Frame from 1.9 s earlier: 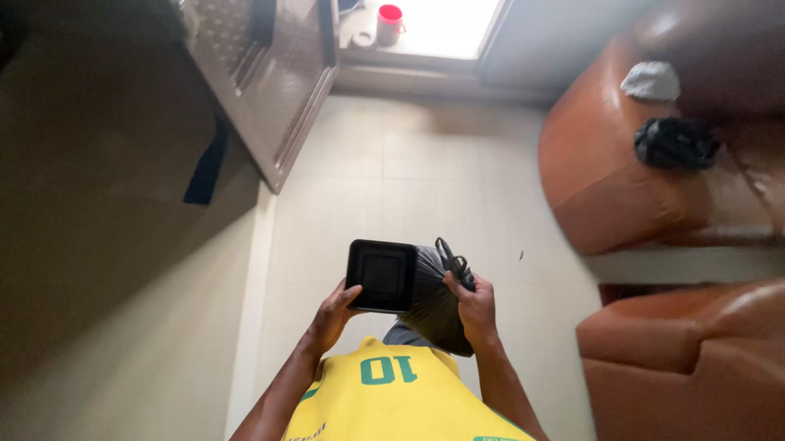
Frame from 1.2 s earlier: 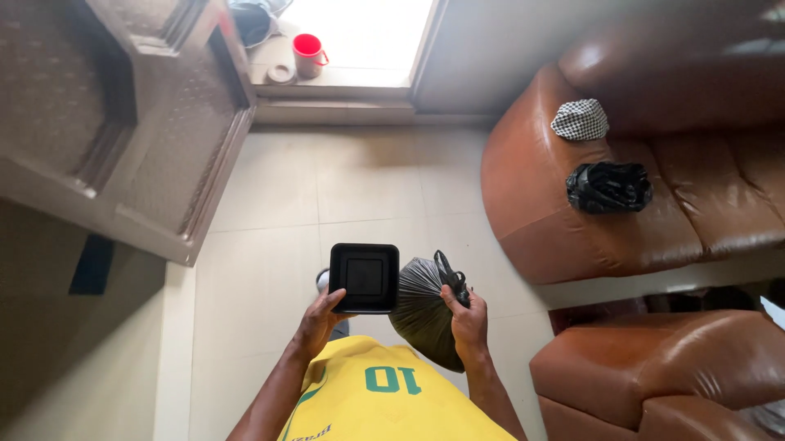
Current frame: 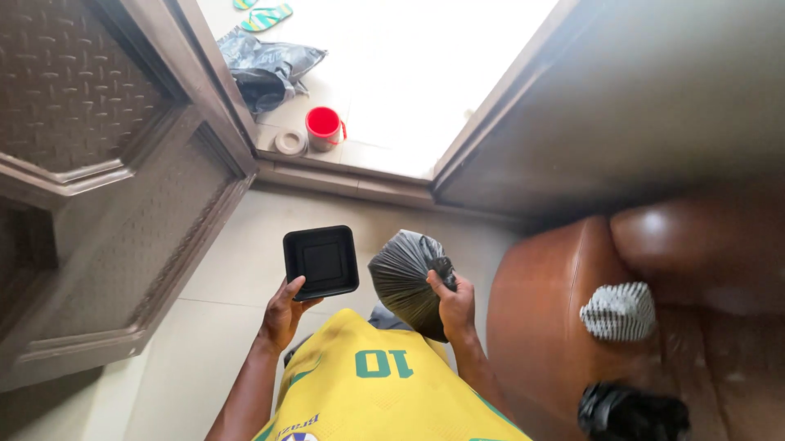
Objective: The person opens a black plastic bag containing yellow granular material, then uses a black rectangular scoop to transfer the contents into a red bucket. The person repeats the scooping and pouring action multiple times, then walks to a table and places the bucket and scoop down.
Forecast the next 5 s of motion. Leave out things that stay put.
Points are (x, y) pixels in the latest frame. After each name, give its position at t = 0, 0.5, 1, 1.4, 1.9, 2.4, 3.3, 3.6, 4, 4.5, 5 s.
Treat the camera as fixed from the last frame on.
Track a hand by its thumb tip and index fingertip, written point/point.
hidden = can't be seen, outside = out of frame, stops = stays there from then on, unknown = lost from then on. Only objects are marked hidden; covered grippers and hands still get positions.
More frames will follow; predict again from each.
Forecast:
black rectangular plastic scoop: (320, 262) (328, 166) (337, 128) (346, 112) (389, 152) (401, 167) (407, 152) (414, 147) (417, 152) (408, 147) (411, 148)
black plastic bag of yellow granules: (408, 279) (422, 157) (411, 103) (392, 93) (394, 109) (396, 115) (393, 111) (393, 111) (393, 111) (396, 106) (395, 104)
left hand: (300, 278)/(311, 263) (317, 177)/(322, 175) (334, 141)/(331, 138) (343, 121)/(340, 119) (381, 155)/(379, 160) (392, 168)/(383, 172) (400, 154)/(393, 154) (409, 142)/(401, 153) (395, 126)/(399, 115) (397, 130)/(397, 129) (396, 125)/(398, 123)
right hand: (431, 272)/(427, 277) (436, 150)/(436, 160) (421, 116)/(427, 122) (398, 103)/(403, 109) (399, 123)/(403, 128) (406, 137)/(409, 133) (408, 139)/(408, 147) (414, 134)/(411, 136) (419, 135)/(415, 140) (403, 128)/(407, 127) (397, 134)/(401, 129)

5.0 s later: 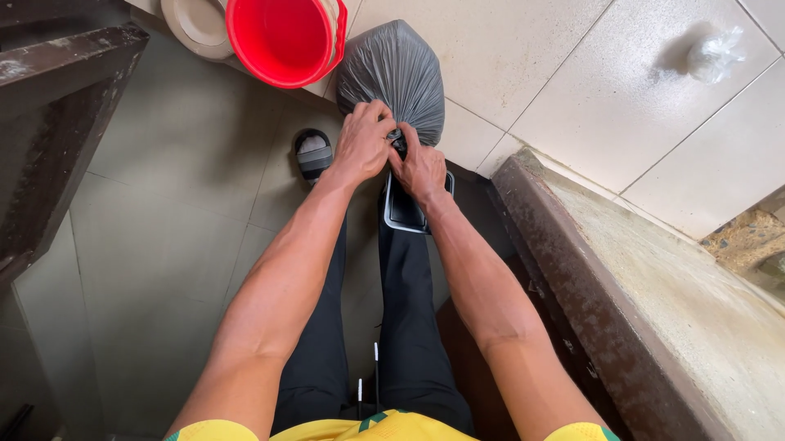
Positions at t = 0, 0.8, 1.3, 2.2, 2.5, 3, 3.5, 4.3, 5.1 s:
black rectangular plastic scoop: (411, 206) (398, 207) (400, 204) (390, 214) (385, 211) (379, 208) (388, 213) (390, 211) (401, 206)
left hand: (385, 140)/(393, 130) (388, 134)/(389, 131) (383, 123)/(375, 121) (374, 116)/(371, 114) (377, 115)/(374, 113) (372, 109)/(370, 109) (395, 133)/(384, 134) (383, 143)/(386, 134) (398, 152)/(386, 135)
right hand: (387, 145)/(401, 122) (385, 142)/(395, 133) (387, 138)/(392, 131) (386, 143)/(397, 144) (388, 144)/(399, 147) (390, 141)/(397, 144) stops

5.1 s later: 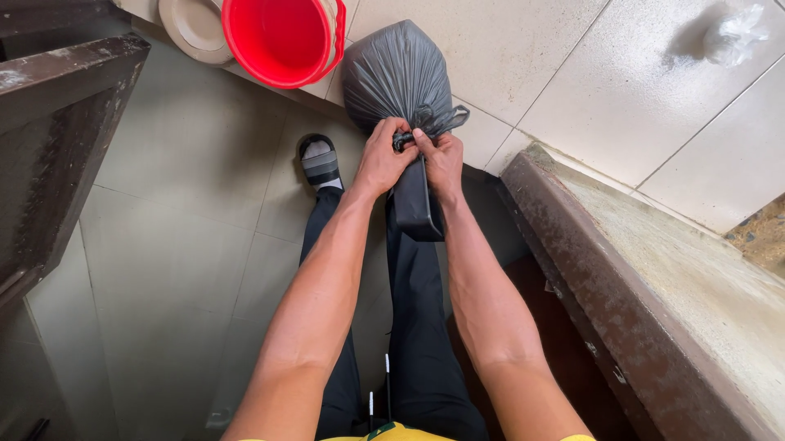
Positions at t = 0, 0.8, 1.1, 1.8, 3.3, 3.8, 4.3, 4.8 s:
black rectangular plastic scoop: (417, 202) (415, 207) (415, 211) (419, 199) (424, 217) (412, 227) (415, 224) (426, 199)
left hand: (415, 146)/(404, 129) (406, 141)/(403, 129) (407, 141)/(404, 128) (410, 142)/(402, 130) (384, 135)/(383, 146) (415, 124)/(422, 135) (414, 116)/(421, 130) (412, 129)/(406, 136)
right hand: (416, 130)/(410, 136) (431, 135)/(431, 140) (433, 139)/(430, 150) (423, 124)/(423, 137) (424, 137)/(424, 149) (424, 152)/(424, 156) (427, 147)/(427, 151) (436, 124)/(436, 138)

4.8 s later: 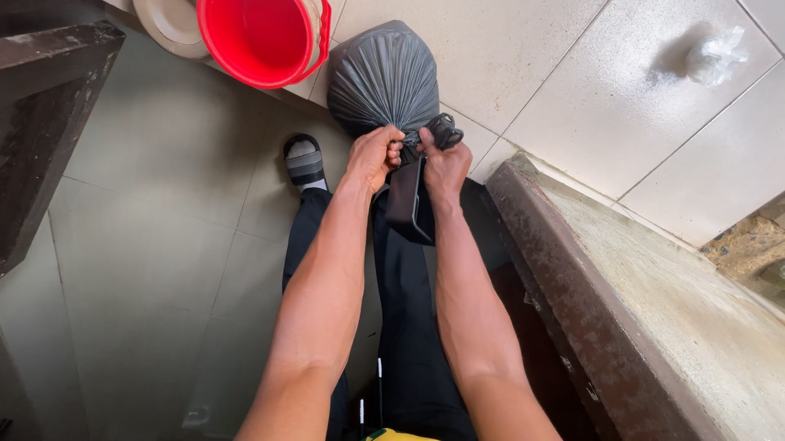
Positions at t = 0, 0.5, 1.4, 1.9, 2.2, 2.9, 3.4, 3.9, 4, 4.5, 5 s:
black rectangular plastic scoop: (411, 203) (413, 196) (410, 205) (406, 213) (401, 207) (398, 211) (403, 214) (416, 218) (416, 227) (403, 239) (414, 225)
left hand: (399, 132)/(393, 139) (399, 134)/(393, 146) (401, 141)/(398, 127) (397, 131)/(400, 124) (387, 125)/(392, 120) (394, 117)/(387, 116) (391, 119)/(393, 123) (393, 133)/(400, 132) (402, 133)/(409, 132) (403, 128)/(409, 123) (399, 136)/(405, 127)
right hand: (423, 129)/(423, 143) (423, 126)/(424, 138) (402, 132)/(401, 135) (400, 139)/(399, 143) (397, 137)/(400, 137) (392, 139)/(397, 144) (397, 141)/(403, 143) (407, 144)/(417, 152) (407, 150)/(413, 151) (403, 163)/(409, 163) (430, 149)/(431, 157)

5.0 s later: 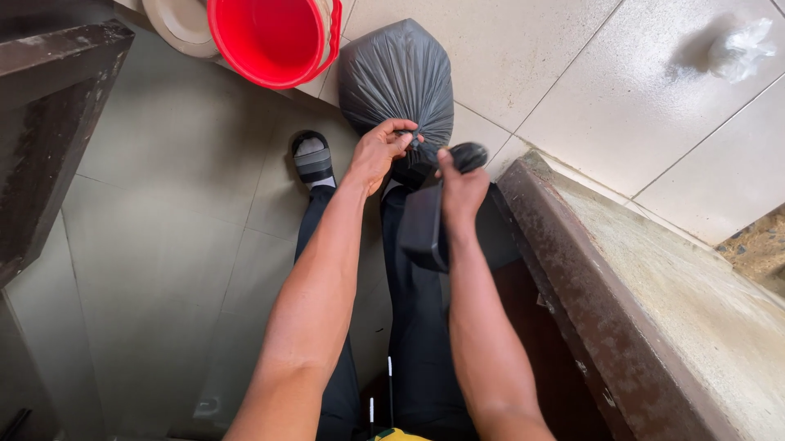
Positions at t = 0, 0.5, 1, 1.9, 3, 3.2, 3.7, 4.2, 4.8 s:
black rectangular plastic scoop: (423, 227) (409, 228) (408, 211) (419, 212) (421, 227) (411, 223) (425, 236) (424, 255) (430, 237)
black plastic bag of yellow granules: (396, 81) (392, 85) (395, 82) (392, 81) (398, 82) (402, 84) (418, 91) (407, 100) (406, 97)
left hand: (410, 136)/(416, 128) (404, 135)/(407, 129) (402, 138)/(400, 129) (401, 142)/(401, 134) (397, 119)/(387, 141) (393, 153)/(393, 174) (417, 188)/(409, 206) (416, 158)/(408, 148) (424, 142)/(422, 148)
right hand: (442, 151)/(442, 159) (425, 153)/(428, 152) (408, 133)/(411, 128) (408, 141)/(412, 136) (413, 156)/(422, 148) (401, 157)/(407, 136) (419, 164)/(416, 168) (407, 187)/(419, 194) (428, 159)/(423, 132)

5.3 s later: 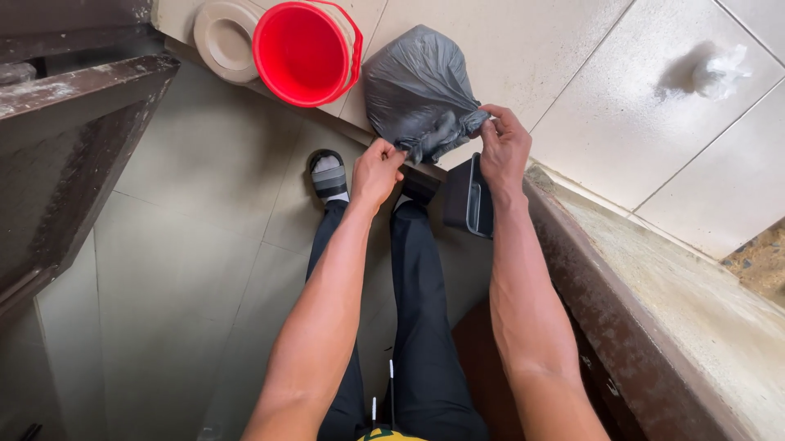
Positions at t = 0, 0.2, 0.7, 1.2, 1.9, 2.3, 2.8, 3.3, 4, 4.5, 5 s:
black rectangular plastic scoop: (469, 200) (465, 203) (447, 234) (446, 229) (454, 221) (464, 211) (429, 213) (508, 193) (461, 215) (477, 215) (477, 155)
black plastic bag of yellow granules: (420, 92) (422, 94) (432, 88) (422, 83) (417, 81) (414, 79) (418, 72) (433, 76) (449, 79) (430, 88) (423, 75)
left hand: (404, 152)/(394, 162) (399, 170)/(381, 132) (441, 153)/(429, 150) (400, 136)/(384, 139) (399, 143)/(384, 106) (374, 91)/(386, 91) (352, 91)/(372, 91) (346, 95)/(350, 82) (406, 86)/(413, 80) (372, 73)/(387, 80) (361, 92)/(354, 82)
right hand: (486, 119)/(479, 107) (484, 115)/(483, 101) (438, 161)/(468, 122) (443, 153)/(444, 144) (462, 156)/(467, 146) (473, 134)/(468, 135) (411, 126)/(419, 108) (498, 125)/(515, 123) (431, 148)/(442, 121) (472, 153)/(480, 147) (487, 77)/(485, 93)

